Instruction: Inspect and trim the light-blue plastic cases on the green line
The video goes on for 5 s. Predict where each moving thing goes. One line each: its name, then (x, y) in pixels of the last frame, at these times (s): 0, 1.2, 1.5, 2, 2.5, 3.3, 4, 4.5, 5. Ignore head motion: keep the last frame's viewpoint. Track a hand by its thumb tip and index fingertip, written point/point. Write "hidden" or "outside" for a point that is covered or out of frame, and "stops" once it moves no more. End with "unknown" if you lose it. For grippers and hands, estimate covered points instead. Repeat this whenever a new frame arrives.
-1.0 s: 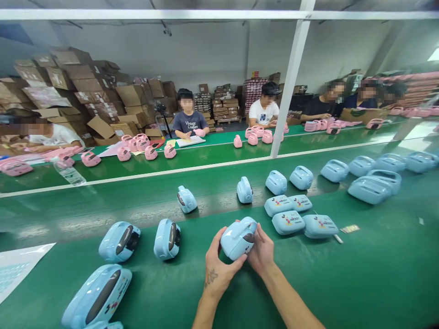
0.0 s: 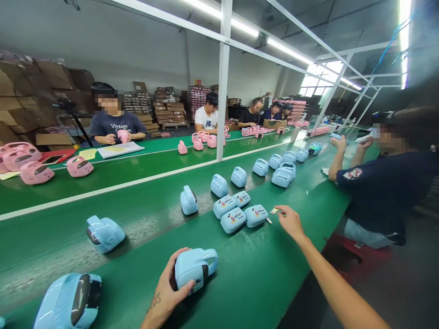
light-blue plastic case with printed cover: (194, 269) (199, 281) (199, 287) (201, 290) (201, 289) (196, 286) (194, 289) stops
small blade with yellowish wrap: (275, 210) (219, 269) (204, 286) (205, 296) (204, 299) (204, 284) (196, 296) (194, 300) (190, 296)
left hand: (195, 275)/(187, 252) (208, 297)/(193, 265) (211, 298)/(196, 269) (213, 302)/(198, 270) (214, 302)/(198, 269) (207, 301)/(195, 269) (205, 303)/(193, 272) stops
right hand: (276, 211)/(274, 209) (219, 276)/(220, 274) (204, 291)/(201, 294) (206, 300)/(202, 309) (208, 295)/(203, 309) (201, 293)/(201, 301) (197, 300)/(195, 309) (199, 295)/(194, 308) (195, 293)/(191, 306)

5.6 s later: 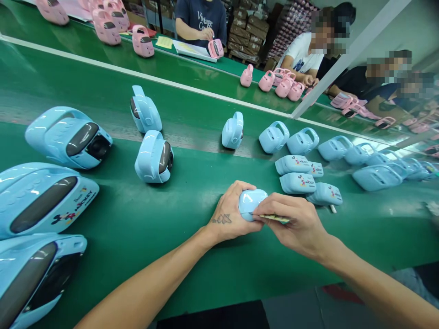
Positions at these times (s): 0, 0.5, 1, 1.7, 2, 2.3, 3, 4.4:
light-blue plastic case with printed cover: (252, 204) (252, 205) (252, 205) (252, 205) (252, 205) (252, 204) (254, 202) (239, 226)
small blade with yellowish wrap: (273, 218) (272, 217) (277, 207) (272, 220) (274, 215) (271, 219) (325, 195) (303, 209)
left hand: (262, 224)/(255, 193) (263, 224)/(255, 193) (263, 222)/(255, 193) (263, 225)/(255, 193) (264, 224)/(255, 193) (264, 224)/(255, 194) (263, 217)/(253, 189) (252, 200)/(249, 204)
right hand: (261, 213)/(256, 222) (262, 213)/(256, 221) (256, 212)/(258, 219) (264, 214)/(260, 224) (259, 213)/(258, 220) (265, 215)/(258, 223) (297, 204)/(305, 191) (251, 219)/(254, 226)

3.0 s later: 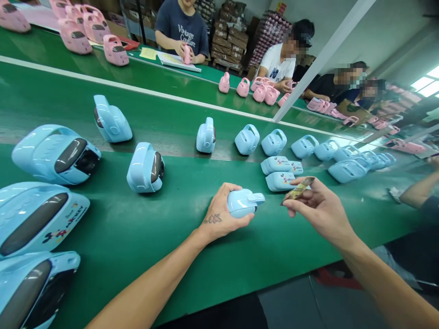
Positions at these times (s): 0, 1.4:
light-blue plastic case with printed cover: (243, 203) (231, 226)
small blade with yellowish wrap: (298, 190) (286, 205)
left hand: (252, 216)/(241, 192) (241, 201)/(239, 205)
right hand: (278, 201)/(285, 189) (239, 218)/(244, 225)

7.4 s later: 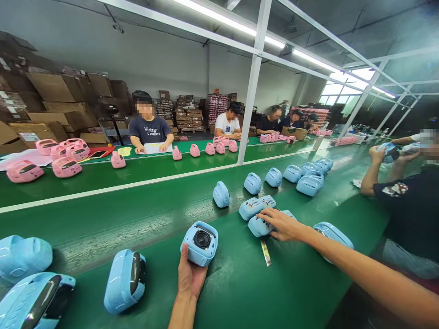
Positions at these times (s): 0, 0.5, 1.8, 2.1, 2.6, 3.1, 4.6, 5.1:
light-blue plastic speaker case: (200, 244) (211, 252) (221, 258) (221, 258) (217, 260) (222, 258) (223, 272) (222, 273)
light-blue Mickey cover panel: (261, 223) (228, 244) (227, 257) (226, 257) (214, 262) (225, 258) (229, 271) (230, 271)
left hand: (185, 244)/(188, 233) (211, 253)/(199, 236) (217, 253)/(215, 241) (218, 253)/(215, 242) (200, 264)/(208, 235) (215, 255)/(207, 235) (223, 266)/(211, 249) (226, 267)/(211, 247)
right hand: (274, 235)/(258, 219) (226, 248)/(219, 229) (229, 284)/(219, 240) (227, 290)/(219, 241) (231, 281)/(225, 232) (228, 293)/(221, 239) (231, 311)/(223, 253) (233, 316)/(224, 254)

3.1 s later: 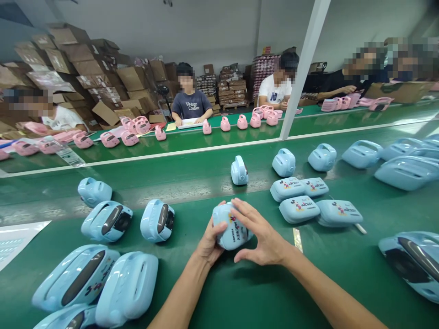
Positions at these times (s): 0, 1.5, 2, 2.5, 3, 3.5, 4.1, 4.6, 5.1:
light-blue plastic speaker case: (230, 226) (228, 239) (225, 240) (225, 242) (222, 242) (222, 227) (233, 234) (229, 236) (222, 176)
light-blue Mickey cover panel: (235, 227) (236, 241) (234, 242) (238, 244) (232, 244) (226, 229) (234, 241) (230, 243) (217, 176)
left hand: (224, 221)/(222, 201) (230, 233)/(225, 215) (233, 236)/(224, 213) (237, 236)/(224, 216) (235, 234)/(222, 216) (216, 232)/(209, 209) (233, 252)/(229, 219) (231, 251)/(224, 211) (215, 230)/(215, 218)
right hand: (233, 259)/(231, 208) (233, 275)/(231, 221) (233, 280)/(232, 223) (236, 272)/(233, 226) (230, 275)/(231, 224) (241, 230)/(233, 211) (238, 248)/(235, 218) (244, 227)/(237, 220) (232, 168)/(236, 166)

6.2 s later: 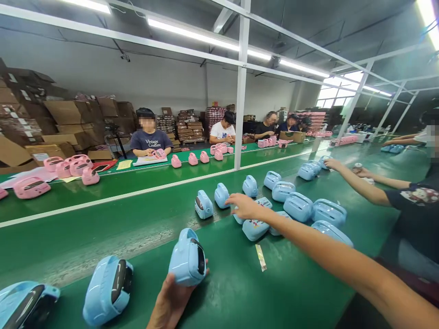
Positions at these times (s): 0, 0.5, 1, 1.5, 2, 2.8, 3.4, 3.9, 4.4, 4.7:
light-blue plastic speaker case: (188, 259) (176, 257) (177, 260) (173, 275) (181, 277) (187, 273) (201, 275) (198, 275) (195, 276) (196, 269)
light-blue Mickey cover panel: (255, 228) (255, 228) (254, 227) (197, 266) (192, 271) (185, 276) (208, 275) (209, 273) (206, 273) (203, 268)
left hand: (171, 271)/(186, 249) (171, 266)/(177, 246) (175, 262)/(171, 249) (179, 268)/(183, 257) (187, 273)/(185, 253) (175, 268)/(193, 258) (200, 276)/(196, 256) (207, 274)/(194, 256) (207, 271)/(193, 257) (196, 267)/(186, 256)

